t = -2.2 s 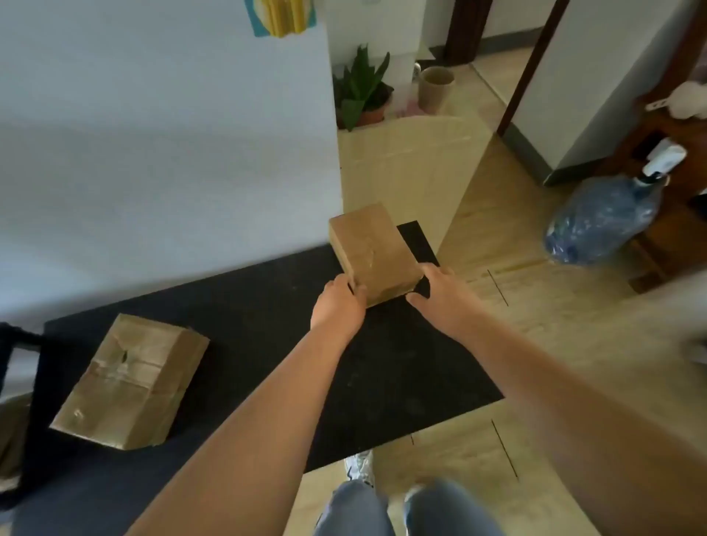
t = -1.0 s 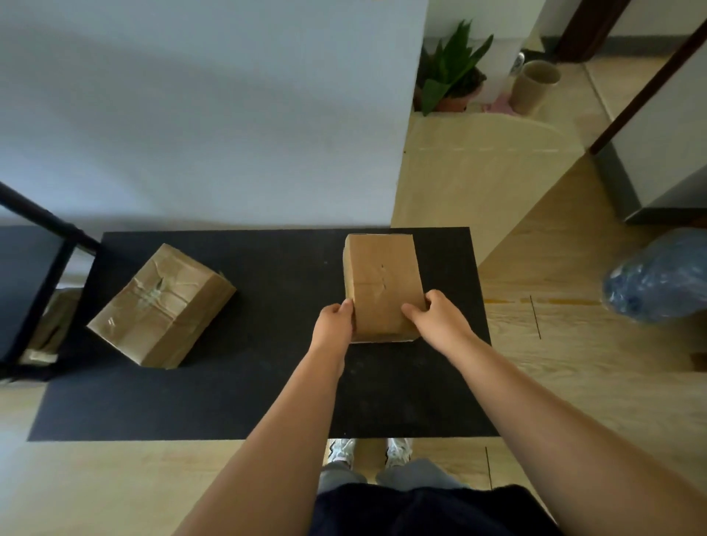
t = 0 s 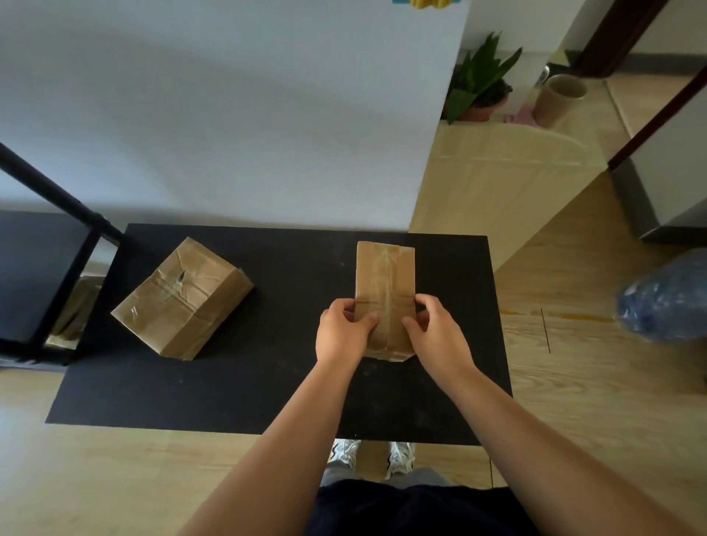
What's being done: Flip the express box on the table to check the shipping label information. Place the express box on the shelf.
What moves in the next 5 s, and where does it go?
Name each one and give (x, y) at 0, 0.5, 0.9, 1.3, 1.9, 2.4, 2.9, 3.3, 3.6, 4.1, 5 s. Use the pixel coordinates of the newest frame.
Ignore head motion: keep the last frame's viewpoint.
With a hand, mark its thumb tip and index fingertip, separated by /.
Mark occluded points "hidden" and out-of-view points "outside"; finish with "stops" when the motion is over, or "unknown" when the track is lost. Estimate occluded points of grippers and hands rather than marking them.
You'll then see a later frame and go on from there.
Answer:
brown cardboard express box: (386, 300) (397, 298) (413, 299) (406, 291) (396, 304) (396, 305) (402, 291) (415, 236) (434, 220) (449, 207) (445, 246)
left hand: (372, 308)/(355, 300) (366, 298)/(351, 321) (382, 310)/(383, 334) (374, 303)/(369, 330) (368, 318)/(357, 315) (372, 307)/(362, 292) (371, 297)/(375, 281) (390, 239)/(365, 215) (400, 234)/(366, 195) (402, 229)/(370, 183) (414, 240)/(379, 208)
right hand: (405, 316)/(416, 292) (436, 321)/(436, 295) (459, 343)/(450, 312) (425, 335)/(438, 299) (432, 325)/(427, 323) (422, 313)/(434, 297) (421, 308)/(440, 281) (435, 260)/(460, 221) (463, 253)/(493, 198) (471, 252)/(510, 195) (474, 267)/(487, 224)

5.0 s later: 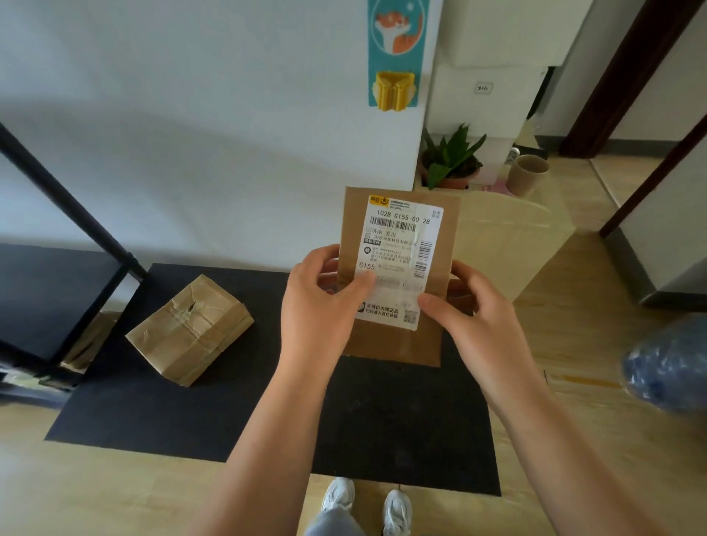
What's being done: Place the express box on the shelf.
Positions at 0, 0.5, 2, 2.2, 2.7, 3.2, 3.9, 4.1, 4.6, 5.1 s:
brown cardboard express box: (398, 274) (315, 301) outside outside outside outside outside outside outside outside
left hand: (372, 267)/(349, 244) (265, 329)/(245, 294) outside outside outside outside outside outside outside outside
right hand: (419, 290)/(432, 258) (316, 331)/(329, 291) outside outside outside outside outside outside outside outside

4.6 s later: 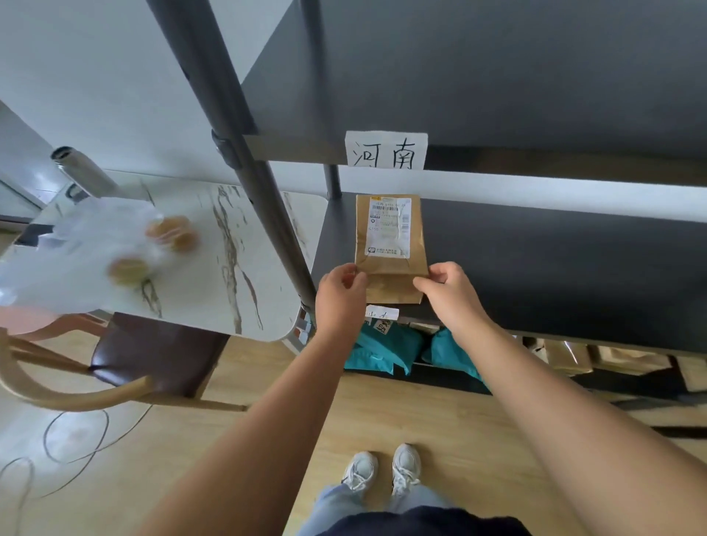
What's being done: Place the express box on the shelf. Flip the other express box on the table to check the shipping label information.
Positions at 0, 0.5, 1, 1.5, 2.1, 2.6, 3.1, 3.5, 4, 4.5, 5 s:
left hand: (360, 273)/(359, 265) (355, 285)/(352, 263) (458, 340)/(464, 311) outside outside outside outside outside outside outside outside
right hand: (415, 276)/(425, 268) (408, 279)/(429, 257) (505, 351)/(523, 331) outside outside outside outside outside outside outside outside

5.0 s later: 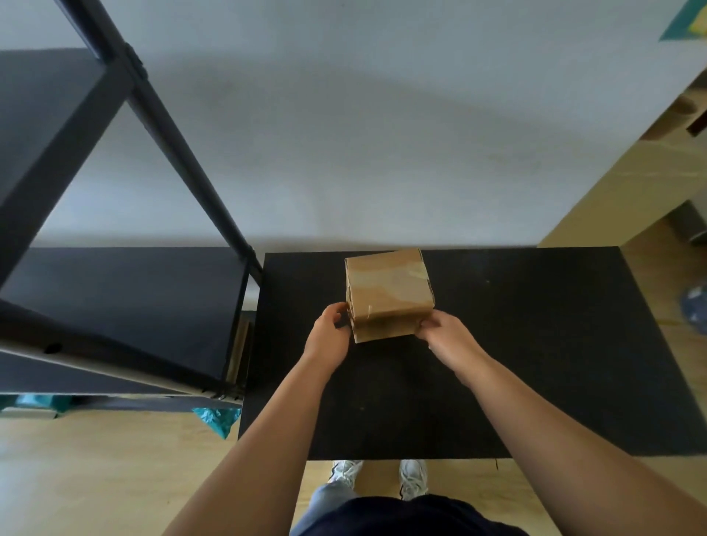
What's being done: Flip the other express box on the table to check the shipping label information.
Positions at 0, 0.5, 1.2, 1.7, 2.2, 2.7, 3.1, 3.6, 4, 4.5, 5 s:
creased brown cardboard express box: (389, 294) (386, 288) (390, 300) (389, 306) (382, 325) (385, 327) (384, 322) (383, 329) (396, 286) (416, 239) (433, 240)
left hand: (348, 323)/(343, 301) (351, 268)/(345, 261) (368, 317)/(355, 308) (360, 331)/(355, 319) (352, 307)/(352, 280) (366, 321)/(356, 283) (372, 327)/(338, 313) (369, 343)/(360, 341) (372, 288)/(342, 276) (374, 241)/(356, 227) (391, 247)/(365, 221)
right hand: (416, 325)/(412, 315) (418, 266)/(421, 254) (424, 324)/(428, 307) (410, 320)/(430, 313) (418, 332)/(419, 295) (431, 324)/(442, 286) (401, 337)/(417, 324) (407, 337)/(417, 327) (416, 310)/(429, 283) (452, 253)/(460, 232) (492, 268)/(481, 233)

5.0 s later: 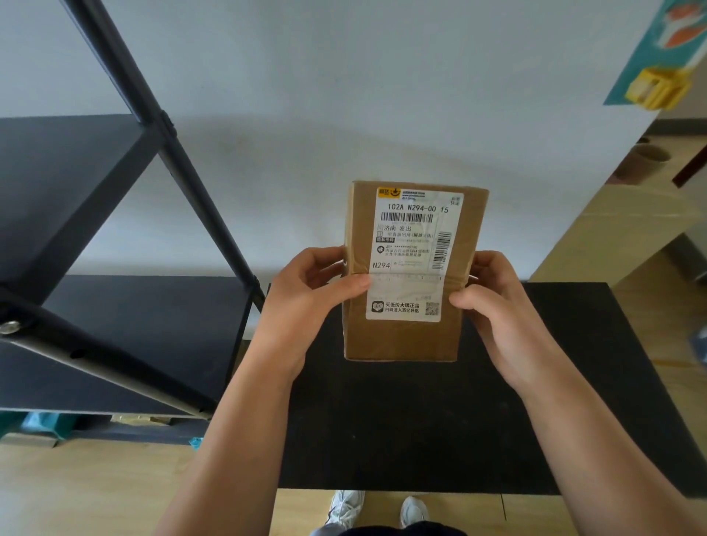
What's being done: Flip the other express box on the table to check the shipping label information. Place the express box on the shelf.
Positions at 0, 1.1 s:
creased brown cardboard express box: (410, 271) (318, 423)
left hand: (368, 275)/(348, 253) (265, 444)/(258, 414)
right hand: (450, 293)/(448, 264) (355, 431)/(360, 389)

